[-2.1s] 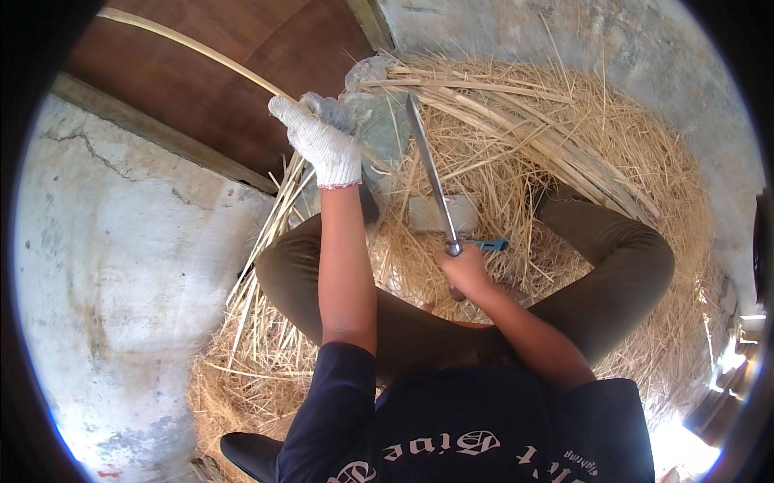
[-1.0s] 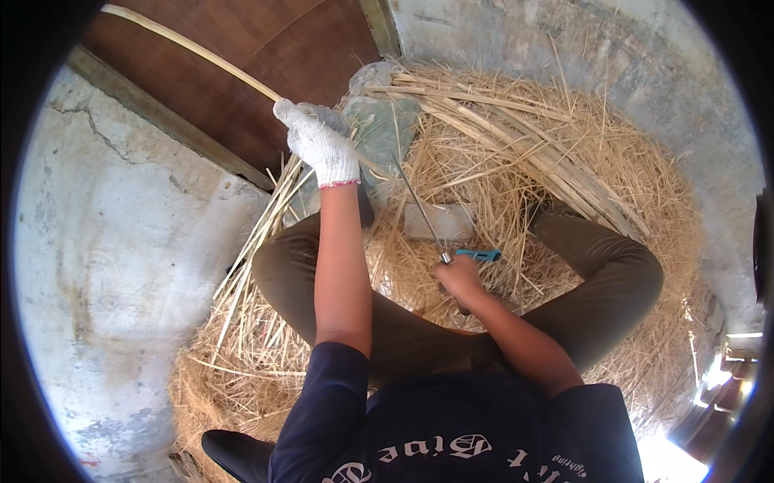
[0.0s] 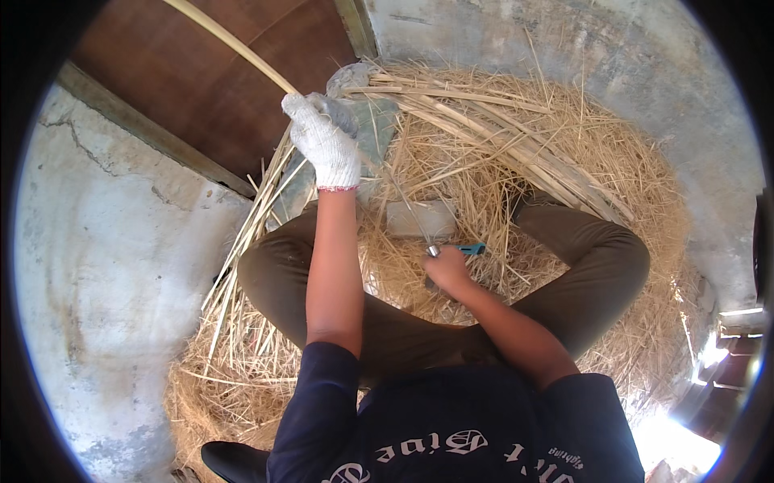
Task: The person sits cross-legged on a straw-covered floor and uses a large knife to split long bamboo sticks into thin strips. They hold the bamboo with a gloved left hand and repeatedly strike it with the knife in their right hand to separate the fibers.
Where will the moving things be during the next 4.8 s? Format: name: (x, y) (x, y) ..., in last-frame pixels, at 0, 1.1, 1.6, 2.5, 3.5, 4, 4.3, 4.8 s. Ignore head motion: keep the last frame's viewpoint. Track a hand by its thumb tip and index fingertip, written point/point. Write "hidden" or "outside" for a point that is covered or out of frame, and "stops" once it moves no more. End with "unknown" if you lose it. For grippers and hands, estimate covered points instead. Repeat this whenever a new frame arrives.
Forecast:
long thin bamboo strip: (290, 91) (187, 186) (289, 93) (309, 100) (272, 114) (215, 153) (193, 197) (179, 188)
large steel knife: (415, 217) (443, 215) (413, 218) (414, 228) (411, 230) (433, 196) (427, 195) (491, 174)
left hand: (281, 93)/(323, 124) (84, 230)/(165, 211) (276, 97)/(318, 129) (275, 89)/(315, 126) (252, 109)/(289, 138) (160, 147)/(228, 169) (109, 227)/(174, 235) (97, 241)/(158, 205)
right hand: (428, 258)/(433, 266) (436, 252)/(439, 260) (420, 251)/(426, 262) (416, 263)/(426, 271) (419, 267)/(428, 276) (436, 240)/(440, 245) (440, 227)/(444, 234) (462, 213)/(464, 224)

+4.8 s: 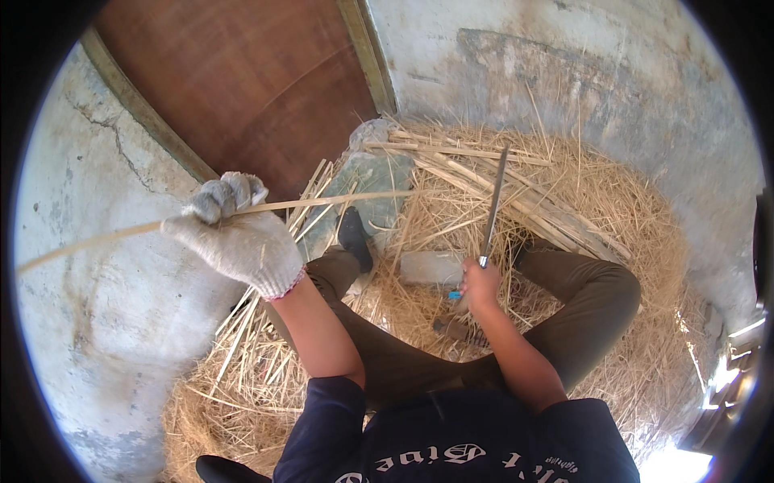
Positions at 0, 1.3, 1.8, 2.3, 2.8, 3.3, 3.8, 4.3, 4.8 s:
long thin bamboo strip: (236, 211) (245, 236) (257, 250) (240, 254) (240, 247) (233, 255) (303, 162) (464, 162) (482, 259)
large steel knife: (491, 225) (425, 242) (404, 238) (404, 234) (387, 243) (482, 207) (421, 218) (474, 198) (518, 221)
left hand: (157, 237)/(216, 221) (164, 268)/(223, 259) (147, 310)/(193, 296) (135, 320)/(174, 305) (136, 298)/(175, 288) (124, 262)/(157, 270) (260, 158)/(321, 189) (434, 190)/(414, 147) (470, 314)/(475, 250)
right hand: (465, 260)/(467, 270) (434, 288)/(441, 291) (434, 285)/(444, 282) (438, 286)/(446, 282) (439, 283)/(446, 279) (466, 252)/(468, 256) (411, 284)/(415, 272) (452, 242)/(458, 263) (505, 220)/(500, 239)

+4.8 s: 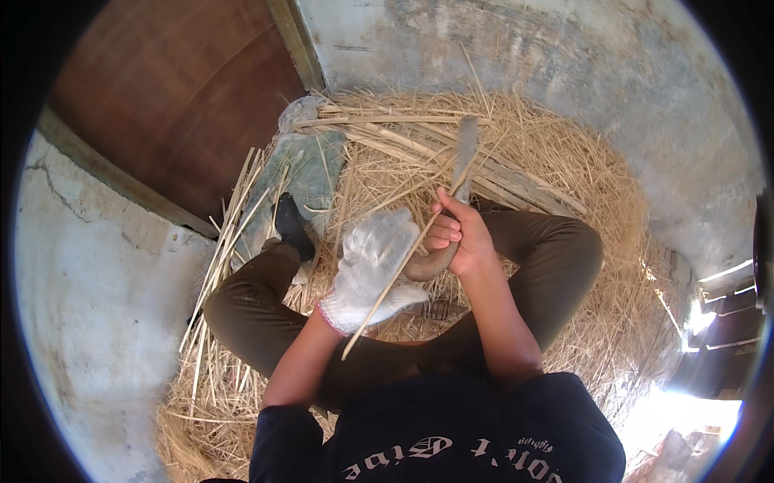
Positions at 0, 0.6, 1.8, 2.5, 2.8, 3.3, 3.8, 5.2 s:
long thin bamboo strip: (423, 233) (212, 256) (234, 146) (222, 162) (230, 159) (226, 166) (220, 168) (226, 174)
large steel knife: (460, 187) (389, 219) (349, 207) (322, 223) (358, 198) (346, 211) (337, 218) (334, 215)
left hand: (418, 295)/(412, 227) (110, 454)/(61, 360) (182, 141)/(187, 122) (196, 161)/(178, 158) (205, 160)/(184, 153) (202, 166)/(189, 159) (196, 167)/(184, 159) (203, 175)/(187, 167)
right hand: (444, 188)/(441, 209) (368, 256)/(387, 263) (362, 276)/(373, 285) (361, 294)/(380, 307) (365, 285)/(385, 299) (372, 279)/(389, 291) (368, 285)/(385, 294) (371, 277)/(380, 286)

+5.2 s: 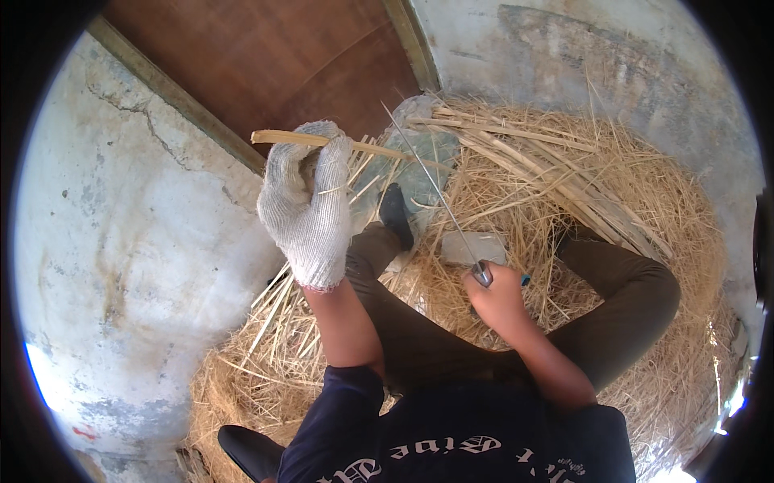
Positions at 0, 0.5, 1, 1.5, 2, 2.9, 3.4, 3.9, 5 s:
long thin bamboo strip: (366, 147) (368, 153) (359, 175) (379, 164) (371, 181) (370, 210) (362, 210) (347, 222) (362, 209)
large steel knife: (447, 210) (450, 210) (440, 211) (444, 212) (426, 224) (421, 241) (479, 245) (400, 248) (408, 243)
left hand: (343, 144)/(328, 133) (347, 153)/(328, 142) (346, 171)/(334, 154) (331, 163)/(320, 152) (265, 182)/(270, 153) (167, 278)/(217, 265) (163, 278)/(216, 272) (157, 288)/(219, 288) (160, 248)/(209, 250)
right hand: (470, 275)/(475, 286) (469, 278)/(479, 290) (465, 279)/(475, 290) (467, 274)/(472, 280) (450, 294)/(458, 301) (445, 301)/(452, 306) (474, 273)/(478, 286) (438, 302)/(447, 305) (437, 292)/(445, 294)

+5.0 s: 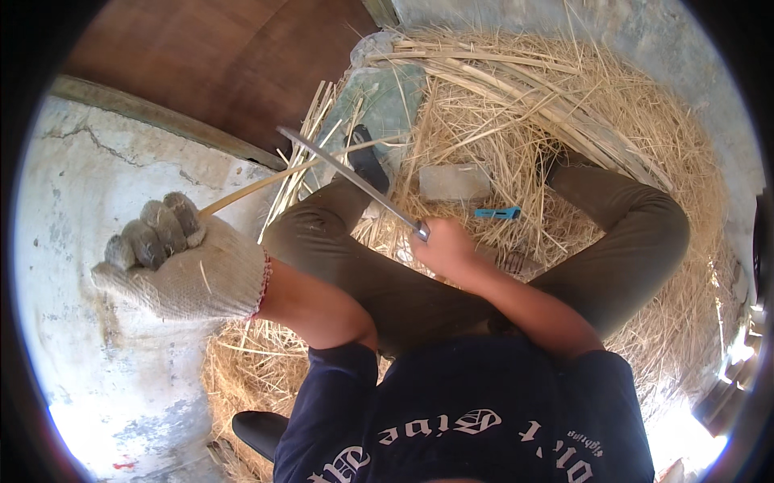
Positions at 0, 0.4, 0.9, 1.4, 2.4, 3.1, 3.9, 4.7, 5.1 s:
long thin bamboo strip: (294, 169) (295, 165) (297, 157) (296, 166) (315, 161) (335, 167) (309, 169) (305, 183) (308, 186)
large steel knife: (373, 192) (378, 191) (381, 186) (383, 189) (410, 179) (384, 180) (385, 186) (401, 190) (387, 196)
left hand: (94, 285)/(133, 272) (87, 302)/(127, 269) (101, 264)/(142, 252) (104, 273)/(151, 251) (89, 319)/(148, 305) (128, 338)/(188, 318) (133, 307)/(178, 293) (130, 334)/(174, 317) (130, 352)/(172, 334)
right hand: (414, 241)/(423, 241) (415, 252)/(425, 257) (426, 245)/(435, 249) (422, 238)/(431, 244) (430, 229)/(435, 227) (423, 241)/(432, 241) (427, 237)/(437, 243) (432, 235)/(440, 238) (434, 230)/(442, 233)

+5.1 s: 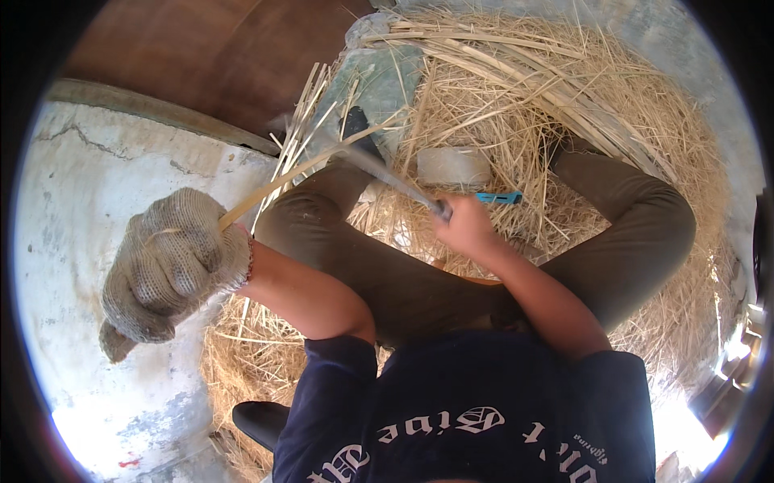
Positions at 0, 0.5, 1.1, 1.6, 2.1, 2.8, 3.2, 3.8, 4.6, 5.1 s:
long thin bamboo strip: (302, 168) (277, 139) (283, 118) (282, 137) (277, 164) (270, 186) (273, 190) (258, 159) (257, 157) (308, 215)
large steel knife: (387, 178) (404, 164) (403, 159) (432, 169) (398, 167) (394, 165) (360, 180) (387, 143) (453, 127) (515, 151)
left hand: (120, 356)/(160, 334) (101, 235)/(157, 179) (198, 127)/(225, 92) (125, 266)/(198, 199) (127, 360)/(180, 278) (124, 432)/(155, 387) (119, 413)/(153, 386) (123, 392)/(155, 338) (119, 412)/(141, 376) (119, 421)/(142, 409)
right hand: (435, 214)/(444, 217) (435, 213)/(443, 216) (436, 211)/(445, 217) (439, 208)/(448, 211) (428, 217)/(436, 216) (433, 204)/(438, 202) (427, 216)/(435, 210) (442, 201)/(452, 199) (472, 180)/(476, 182) (489, 172)/(497, 178)

